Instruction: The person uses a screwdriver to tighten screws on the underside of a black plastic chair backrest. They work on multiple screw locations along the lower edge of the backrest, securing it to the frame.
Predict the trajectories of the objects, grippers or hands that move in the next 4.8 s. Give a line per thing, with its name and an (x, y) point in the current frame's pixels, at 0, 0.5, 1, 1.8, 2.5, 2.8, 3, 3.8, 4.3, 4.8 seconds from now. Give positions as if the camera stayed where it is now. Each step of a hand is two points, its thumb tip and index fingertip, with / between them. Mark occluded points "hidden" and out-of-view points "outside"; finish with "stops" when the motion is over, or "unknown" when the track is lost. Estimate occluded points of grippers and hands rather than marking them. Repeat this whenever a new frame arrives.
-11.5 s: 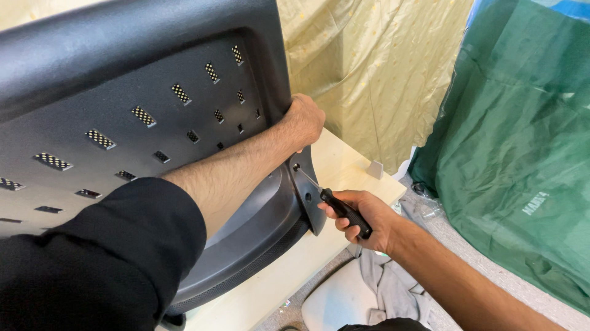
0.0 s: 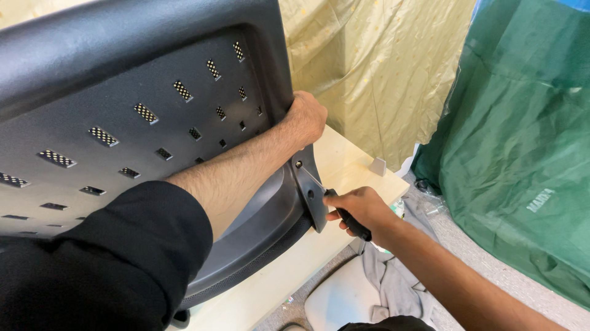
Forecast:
right hand: (327, 200)/(334, 210) (323, 209)/(335, 216) (339, 193)/(332, 207) (333, 198)/(328, 211) (327, 200)/(329, 212) (322, 207)/(330, 216) (342, 202)/(333, 208) (327, 199)/(324, 218) (318, 206)/(323, 213) (324, 207)/(328, 212)

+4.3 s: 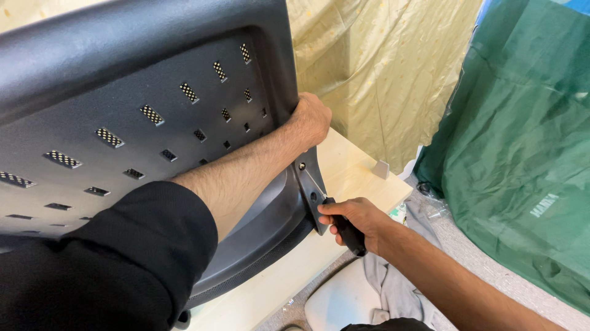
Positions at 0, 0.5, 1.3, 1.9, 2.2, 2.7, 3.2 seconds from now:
black-handled screwdriver: (336, 214) (339, 212) (341, 205) (340, 207) (341, 206) (340, 216) (334, 176)
right hand: (320, 206)/(325, 214) (326, 207)/(330, 212) (332, 207)/(342, 206) (325, 203)/(333, 212) (328, 195)/(336, 205) (328, 210)/(334, 216) (312, 171)/(318, 172)

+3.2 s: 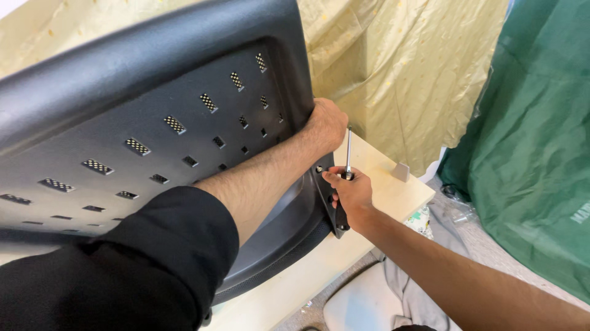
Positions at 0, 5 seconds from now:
black-handled screwdriver: (347, 179) (359, 215)
right hand: (324, 174)/(331, 175) (348, 212)/(353, 216)

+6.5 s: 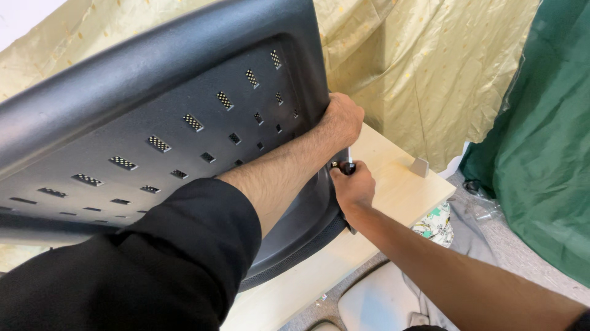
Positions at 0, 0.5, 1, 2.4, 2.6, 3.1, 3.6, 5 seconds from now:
black-handled screwdriver: (348, 171) (365, 218) (365, 217) (370, 211) (371, 209) (371, 210) (369, 210) (351, 171)
left hand: (343, 135)/(345, 119) (329, 143)/(336, 123) unknown
right hand: (332, 170)/(344, 170) (354, 213)/(351, 214) (355, 204)/(353, 219) (357, 201)/(362, 213) (367, 194)/(363, 213) (366, 194)/(363, 214) (364, 195)/(362, 215) (330, 166)/(336, 174)

